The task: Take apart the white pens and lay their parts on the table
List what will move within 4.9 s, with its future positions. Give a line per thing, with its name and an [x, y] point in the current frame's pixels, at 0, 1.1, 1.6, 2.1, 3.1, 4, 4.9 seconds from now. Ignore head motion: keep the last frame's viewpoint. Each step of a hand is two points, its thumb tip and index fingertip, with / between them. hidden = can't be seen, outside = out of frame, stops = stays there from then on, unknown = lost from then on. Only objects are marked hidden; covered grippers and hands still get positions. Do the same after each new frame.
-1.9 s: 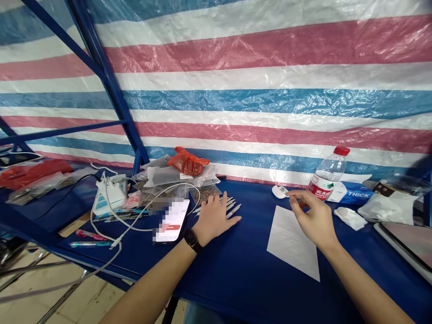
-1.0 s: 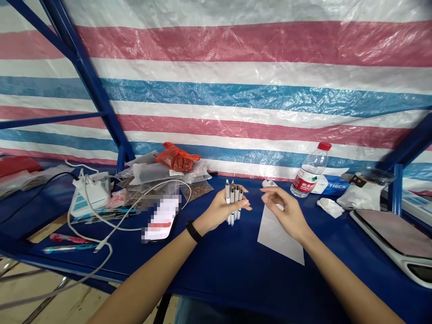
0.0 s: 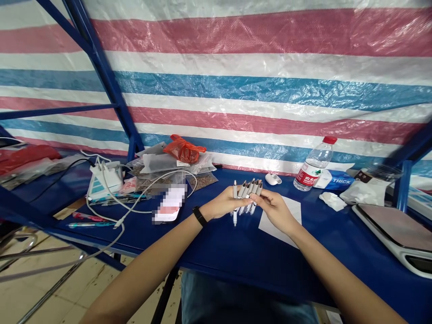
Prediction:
bunch of white pens: [246, 198] [246, 199] [231, 186] [228, 200] [217, 194] stops
white pen: hidden [256, 200] [277, 181] [275, 213] [305, 193] [280, 190] [257, 189]
left hand: [258, 201]/[255, 198] [261, 205]/[261, 193] [226, 189]/[239, 181] [243, 213]/[234, 185] [244, 198]/[252, 183] [276, 187]/[275, 208] [258, 189]/[259, 197]
right hand: [250, 195]/[244, 200] [248, 198]/[249, 206] [272, 176]/[266, 191] [272, 211]/[265, 207] [302, 186]/[291, 193] [283, 175]/[278, 183] [267, 181]/[265, 174]

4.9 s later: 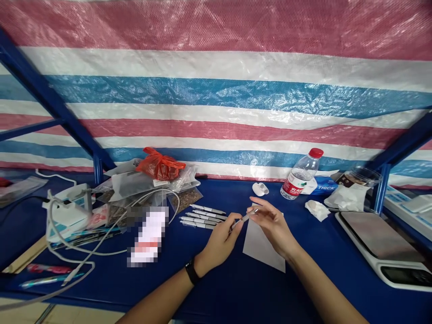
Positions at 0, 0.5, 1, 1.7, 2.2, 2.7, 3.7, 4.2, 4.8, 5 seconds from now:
white pen: [240, 221] [237, 242] [237, 244] [231, 241] [229, 236] [230, 236] [208, 274] [229, 259] [212, 267] [206, 265]
grey pen grip section: hidden hidden hidden [256, 227] [267, 238] [273, 227] [231, 263] [243, 265] [221, 255] [220, 264]
black ink refill: hidden hidden hidden [242, 232] [241, 227] [241, 227] [221, 241] [249, 244] [228, 269] [220, 275]
left hand: [242, 222]/[244, 226] [243, 229]/[242, 230] [244, 229]/[242, 234] [241, 226]/[243, 229] [237, 223]/[237, 227] [237, 223]/[236, 227] [225, 245]/[223, 253] [243, 254]/[230, 258] [220, 254]/[212, 270] [219, 246]/[209, 264]
right hand: [250, 215]/[249, 201] [243, 224]/[245, 213] [247, 221]/[247, 206] [252, 217]/[255, 215] [263, 244]/[273, 248] [263, 231]/[266, 231] [226, 234]/[226, 234] [252, 212]/[261, 217] [226, 242]/[232, 249] [228, 235]/[231, 245]

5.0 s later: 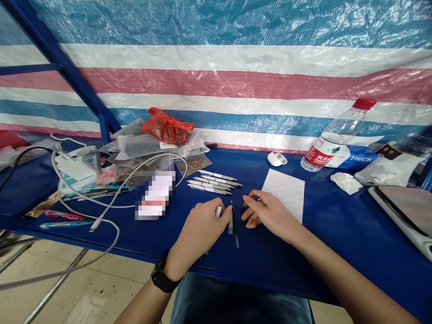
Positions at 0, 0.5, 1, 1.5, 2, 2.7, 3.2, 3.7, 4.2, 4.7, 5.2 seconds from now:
white pen: [218, 212] [245, 199] [239, 206] [235, 216] [237, 226] stops
white pen: hidden hidden hidden hidden hidden [245, 188] [259, 187] [258, 189] [256, 188] [254, 188] [250, 191]
grey pen grip section: hidden hidden hidden hidden hidden hidden hidden hidden [267, 179] [266, 179] [301, 162]
left hand: [230, 206]/[219, 221] [256, 178]/[252, 185] [260, 202]/[243, 194] [240, 178]/[231, 187] [211, 192]/[214, 189] [244, 188]/[248, 188] [255, 191]/[255, 198] [264, 191]/[255, 200] [264, 190]/[259, 195] [258, 185]/[254, 201] [258, 186]/[259, 197]
right hand: [241, 196]/[244, 206] [242, 207]/[246, 200] [242, 211]/[247, 213] [242, 216]/[245, 218] [239, 210]/[242, 215] [253, 185]/[263, 205] [266, 171]/[274, 199] [264, 178]/[270, 181] [266, 180]/[265, 157] [263, 179]/[265, 165] [301, 156]/[303, 152]

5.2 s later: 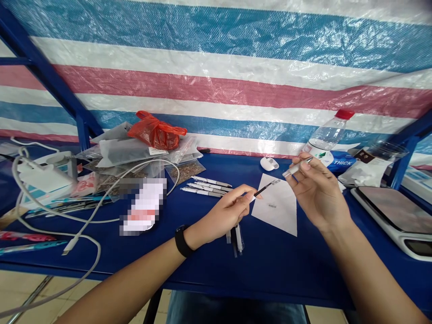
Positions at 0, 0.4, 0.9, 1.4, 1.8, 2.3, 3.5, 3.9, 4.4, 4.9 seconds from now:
white pen: [248, 198] [243, 191] [224, 173] [226, 176] [228, 176] [242, 196] [220, 208] [224, 209] [229, 210] [254, 199]
grey pen grip section: [296, 167] [284, 178] [251, 206] [283, 190] [285, 183] [270, 185] [255, 207] [254, 218] [237, 224] [237, 224]
black ink refill: [265, 188] [256, 180] [238, 165] [243, 169] [244, 170] [255, 189] [227, 225] stops
left hand: [257, 193]/[257, 203] [247, 184]/[251, 193] [226, 173]/[230, 175] [228, 175]/[232, 179] [230, 176]/[233, 180] [249, 196]/[249, 199] [235, 183]/[232, 188] [238, 188]/[229, 188] [240, 189]/[226, 188] [236, 178]/[230, 187]
right hand: [296, 162]/[297, 158] [277, 172]/[280, 172] [247, 211]/[245, 213] [274, 192]/[275, 196] [276, 182]/[274, 188] [256, 180]/[256, 188] [244, 191]/[238, 193] [236, 204]/[239, 203] [238, 199]/[241, 205] [250, 205]/[255, 212]

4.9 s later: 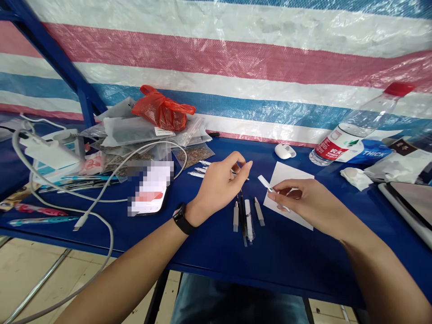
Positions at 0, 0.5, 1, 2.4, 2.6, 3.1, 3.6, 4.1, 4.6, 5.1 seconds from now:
white pen: [269, 188] [257, 213] [255, 215] [257, 216] [267, 233] stops
white pen: hidden hidden hidden hidden [229, 182] [242, 175] [274, 181] [280, 183] [286, 189] [282, 182]
left hand: [251, 164]/[244, 173] [245, 168]/[241, 177] [233, 169]/[229, 174] [220, 180]/[224, 181] [216, 182]/[221, 184] [236, 177]/[239, 179] [270, 184]/[263, 195] [282, 186]/[271, 203] [288, 188]/[280, 204] [281, 182]/[284, 201]
right hand: [265, 195]/[270, 202] [261, 212]/[258, 205] [257, 218]/[254, 207] [261, 215]/[270, 229] [259, 213]/[273, 231] [264, 178]/[272, 194] [292, 162]/[291, 189] [288, 166]/[296, 195] [288, 172]/[293, 184] [290, 172]/[290, 165]

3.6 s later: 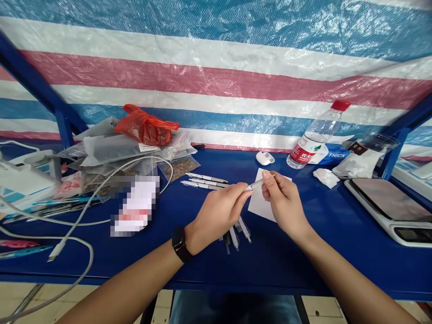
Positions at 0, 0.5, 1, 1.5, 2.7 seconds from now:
white pen: [252, 187] [256, 189] [260, 194] [257, 189] [258, 187]
left hand: [249, 191]/[245, 201] [258, 192]/[251, 208] [261, 193]/[256, 208] [256, 188]/[261, 205] [259, 190]/[260, 198]
right hand: [264, 170]/[268, 193] [259, 174]/[271, 199] [259, 179]/[266, 189] [262, 179]/[263, 173] [267, 179]/[264, 159]

